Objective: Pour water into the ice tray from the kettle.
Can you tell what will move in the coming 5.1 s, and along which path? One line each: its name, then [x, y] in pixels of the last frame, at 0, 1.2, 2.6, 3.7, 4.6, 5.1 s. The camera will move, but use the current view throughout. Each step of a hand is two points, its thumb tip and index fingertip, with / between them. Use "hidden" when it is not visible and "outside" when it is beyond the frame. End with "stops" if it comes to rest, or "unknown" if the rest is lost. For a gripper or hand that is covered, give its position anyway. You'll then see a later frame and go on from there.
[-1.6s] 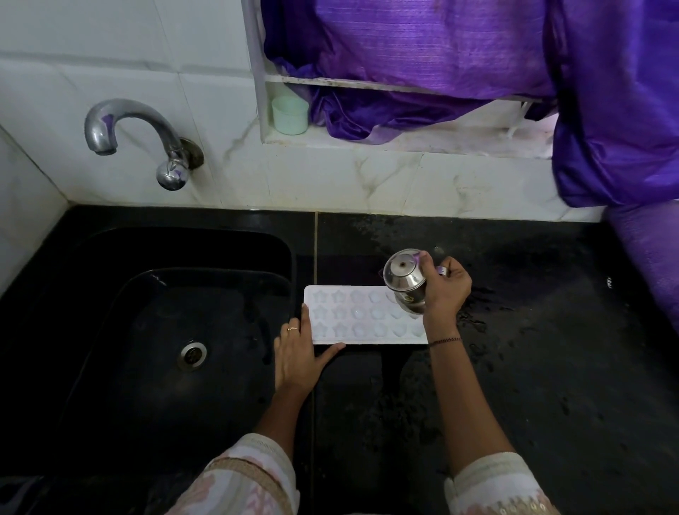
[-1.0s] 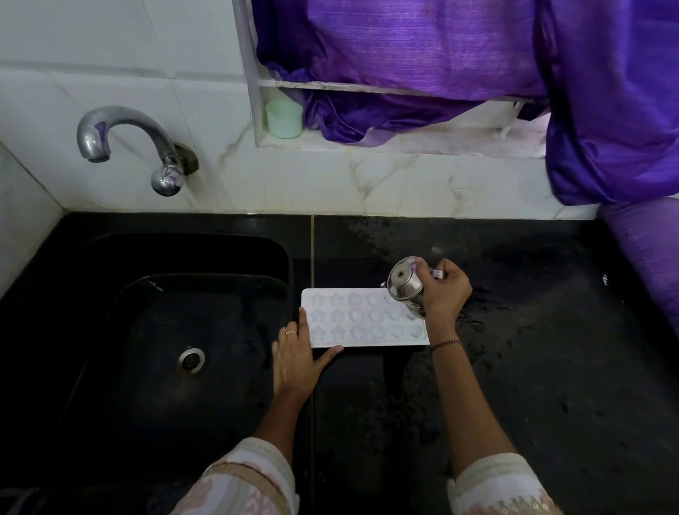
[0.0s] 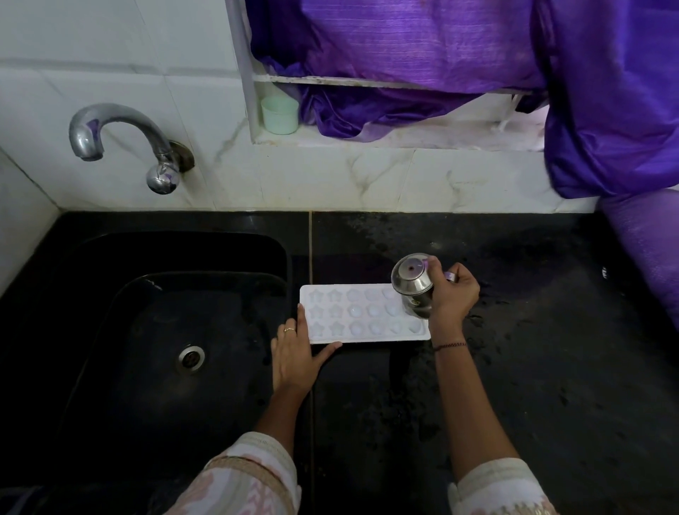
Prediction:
small steel kettle: [415, 282] [423, 288] [443, 288] [446, 286] [451, 297] [451, 298]
left hand: [339, 338]/[296, 307] [302, 330]/[298, 304] stops
right hand: [430, 260]/[447, 283] [431, 265]/[447, 288] [455, 265]/[471, 290] [457, 265]/[470, 292] [457, 275]/[478, 300] [457, 275]/[479, 301]

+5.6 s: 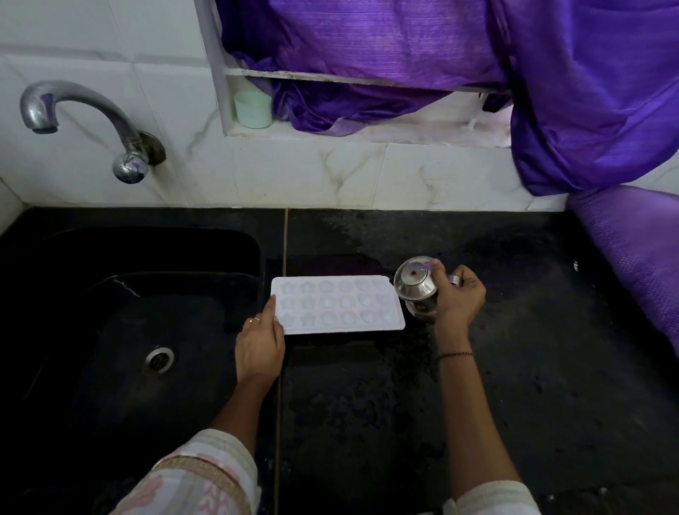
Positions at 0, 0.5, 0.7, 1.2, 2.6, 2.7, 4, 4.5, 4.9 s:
small steel kettle: [418, 286] [399, 284] [398, 284] [397, 284] [376, 277] [376, 277] [365, 278] [358, 277] [357, 276]
right hand: [432, 262]/[451, 287] [409, 261]/[431, 284] [405, 260]/[424, 284] [403, 260]/[425, 283] [380, 255]/[404, 272] [380, 255]/[404, 272] [374, 251]/[397, 272] [361, 255]/[384, 273] [357, 253]/[381, 272]

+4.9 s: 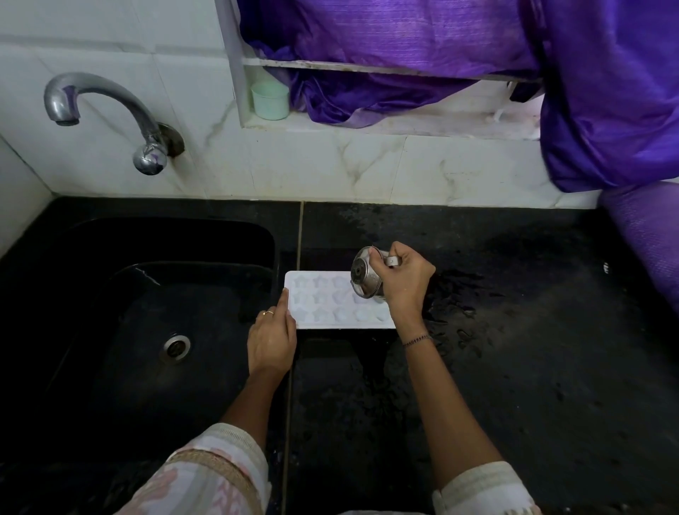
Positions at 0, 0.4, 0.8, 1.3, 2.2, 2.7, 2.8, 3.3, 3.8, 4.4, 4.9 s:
small steel kettle: [370, 273] [370, 272] [361, 271] [346, 272] [346, 270] [329, 269] [326, 268] [322, 266] [336, 266] [327, 278] [324, 281]
right hand: [371, 249]/[395, 270] [376, 248]/[399, 269] [370, 244]/[392, 267] [348, 250]/[373, 270] [350, 246]/[374, 267] [335, 246]/[358, 266] [332, 245]/[355, 264] [320, 241]/[342, 262] [346, 241]/[367, 261] [329, 252]/[355, 271] [320, 259]/[345, 276]

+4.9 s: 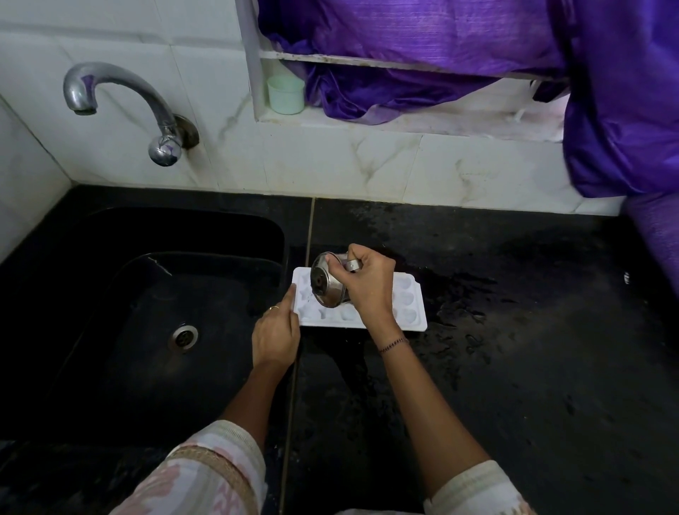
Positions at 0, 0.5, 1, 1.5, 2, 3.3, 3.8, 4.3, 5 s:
small steel kettle: [332, 279] [335, 278] [353, 278] [355, 287] [353, 289] [377, 284] [379, 288] [380, 288] [400, 286]
right hand: [329, 257]/[354, 276] [336, 253]/[363, 273] [361, 250]/[387, 272] [359, 262]/[386, 282] [351, 267]/[377, 286] [383, 259]/[412, 282] [378, 264]/[405, 284] [380, 265]/[404, 286] [412, 259]/[439, 285]

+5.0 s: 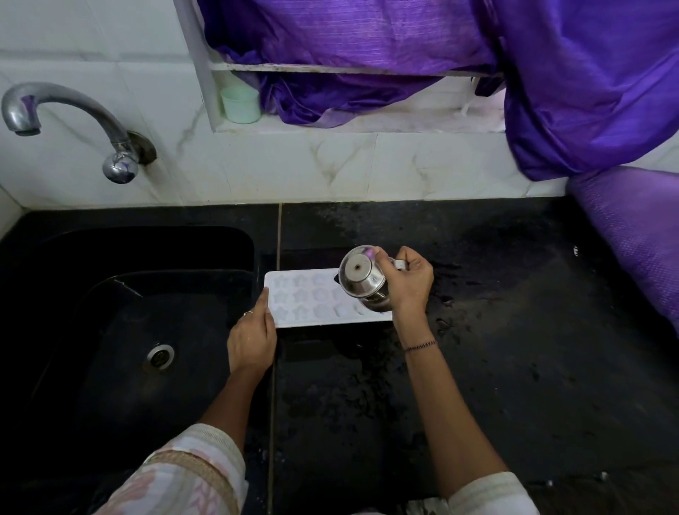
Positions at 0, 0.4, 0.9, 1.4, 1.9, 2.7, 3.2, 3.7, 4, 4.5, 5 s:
small steel kettle: [366, 277] [372, 281] [374, 284] [375, 284] [379, 278] [389, 280] [389, 282] [401, 279] [411, 280] stops
right hand: [375, 251]/[401, 272] [377, 257]/[405, 277] [372, 263]/[396, 282] [373, 262]/[398, 280] [385, 254]/[409, 279] [392, 254]/[414, 278] [388, 261]/[411, 279] [407, 257]/[430, 279] [418, 258]/[443, 281] [410, 263]/[435, 281] [410, 263]/[436, 281]

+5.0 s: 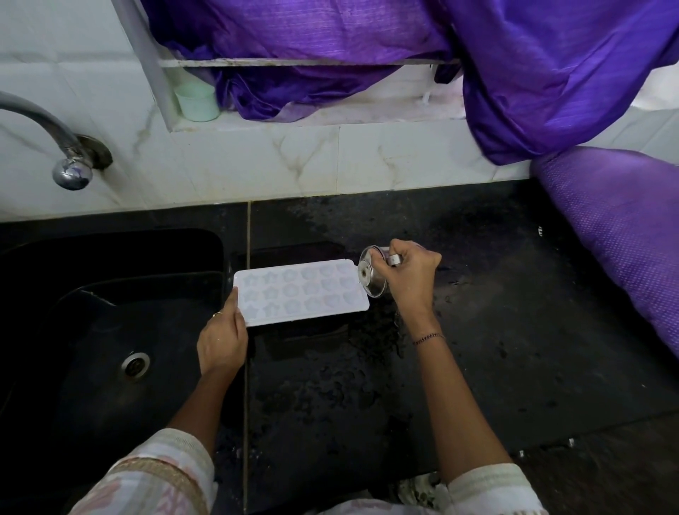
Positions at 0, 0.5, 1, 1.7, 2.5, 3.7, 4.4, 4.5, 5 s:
small steel kettle: [376, 271] [373, 276] [327, 287] [279, 242] [276, 225] stops
white ice tray: [300, 292] [300, 292] [300, 292] [300, 292] [300, 292] [299, 291] [292, 302] [283, 304] [215, 333]
left hand: [235, 312]/[230, 288] [237, 312]/[232, 289] [226, 303]/[218, 286] [249, 228]/[262, 229] [253, 216]/[262, 214] [230, 277]/[231, 265] [226, 310]/[219, 292] [216, 313]/[209, 296] [128, 366]/[115, 344]
right hand: [372, 252]/[395, 268] [385, 249]/[409, 272] [341, 257]/[366, 279] [295, 219]/[302, 232] [290, 205]/[289, 204] [363, 265]/[365, 260] [353, 300]/[354, 288] [346, 303]/[346, 291] [285, 313]/[285, 298]

